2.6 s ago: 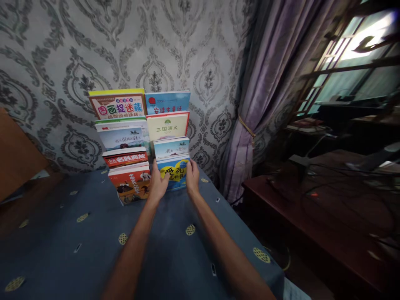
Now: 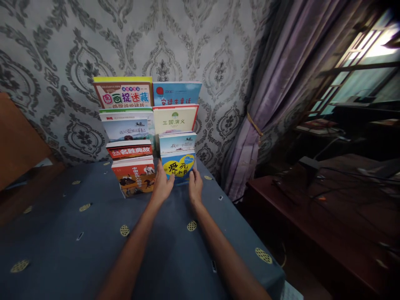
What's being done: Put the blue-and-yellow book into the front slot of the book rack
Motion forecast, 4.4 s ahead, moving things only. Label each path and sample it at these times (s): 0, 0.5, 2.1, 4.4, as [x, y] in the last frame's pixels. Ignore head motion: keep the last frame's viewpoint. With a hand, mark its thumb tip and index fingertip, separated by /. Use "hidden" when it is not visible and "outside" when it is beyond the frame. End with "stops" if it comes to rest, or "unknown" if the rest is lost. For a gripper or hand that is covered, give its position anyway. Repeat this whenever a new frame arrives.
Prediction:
left hand: [172, 174]/[161, 157] [172, 172]/[160, 156] [171, 179]/[161, 162] [171, 185]/[161, 172]
right hand: [192, 172]/[190, 167] [195, 155]/[192, 152] [193, 164]/[190, 161] unknown

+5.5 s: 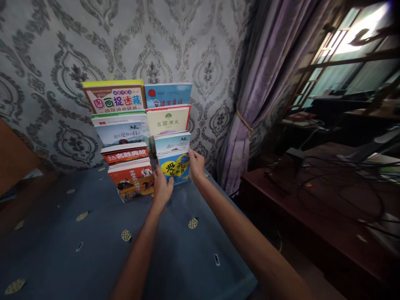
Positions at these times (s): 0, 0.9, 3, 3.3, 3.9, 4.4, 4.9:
left hand: [170, 177]/[158, 162] [170, 176]/[157, 161] [173, 192]/[165, 174] [167, 218]/[169, 201] [166, 218]/[168, 203] [166, 172]/[153, 156] [166, 150]/[150, 136]
right hand: [189, 149]/[183, 153] [190, 150]/[185, 153] [195, 158]/[190, 158] [183, 190]/[179, 193] [180, 197]/[178, 203] [193, 180]/[187, 181] [188, 133]/[185, 130]

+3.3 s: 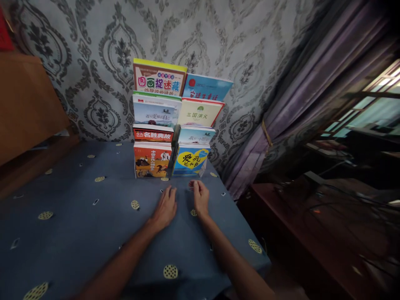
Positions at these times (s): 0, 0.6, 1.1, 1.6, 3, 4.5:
left hand: [174, 201]/[179, 187] [172, 201]/[177, 189] [186, 160]/[177, 142] [190, 140]/[178, 123] [151, 207]/[156, 193] [136, 170]/[135, 157]
right hand: [195, 181]/[190, 183] [191, 186]/[186, 191] [208, 174]/[200, 173] [215, 129]/[211, 126] [164, 210]/[157, 201] [167, 171]/[171, 161]

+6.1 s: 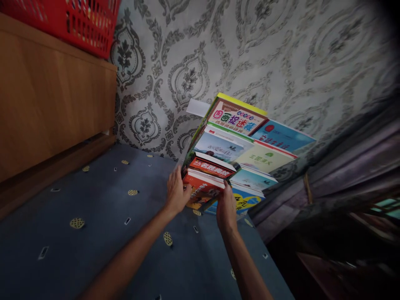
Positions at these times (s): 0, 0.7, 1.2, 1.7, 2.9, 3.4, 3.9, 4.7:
left hand: [188, 185]/[182, 165] [190, 184]/[183, 165] [190, 183]/[188, 166] [188, 173]/[185, 162] [190, 155]/[189, 148] [192, 132]/[194, 130] [200, 125]/[206, 130] [203, 128]/[206, 130]

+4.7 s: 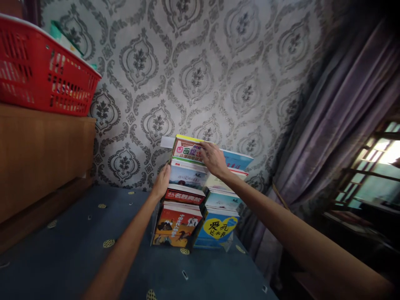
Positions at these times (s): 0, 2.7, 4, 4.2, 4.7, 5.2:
left hand: [169, 163]/[175, 163] [225, 175]/[225, 168] [211, 158]/[215, 157] [215, 164]/[216, 161] [213, 168]/[213, 162] [220, 170]/[219, 163]
right hand: [200, 149]/[197, 143] [255, 174]/[243, 172] [254, 174]/[245, 169] [253, 175]/[245, 168] [252, 176]/[244, 169] [253, 179]/[244, 172]

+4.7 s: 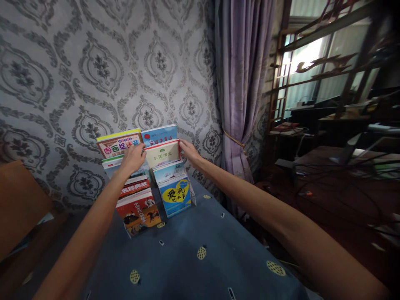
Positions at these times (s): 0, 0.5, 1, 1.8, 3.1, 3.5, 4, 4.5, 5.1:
left hand: [144, 152]/[146, 146] [146, 152]/[147, 146] [143, 174]/[147, 167] [151, 178]/[155, 168] [147, 177]/[153, 172] [148, 178]/[154, 172] [155, 197]/[161, 185] [160, 200]/[166, 186] [160, 200]/[166, 185]
right hand: [179, 142]/[175, 139] [182, 143]/[176, 140] [190, 159]/[182, 160] [184, 158]/[177, 161] [182, 157]/[176, 159] [182, 158]/[177, 160] [188, 171]/[182, 172] [187, 173]/[181, 173] [177, 186]/[173, 179]

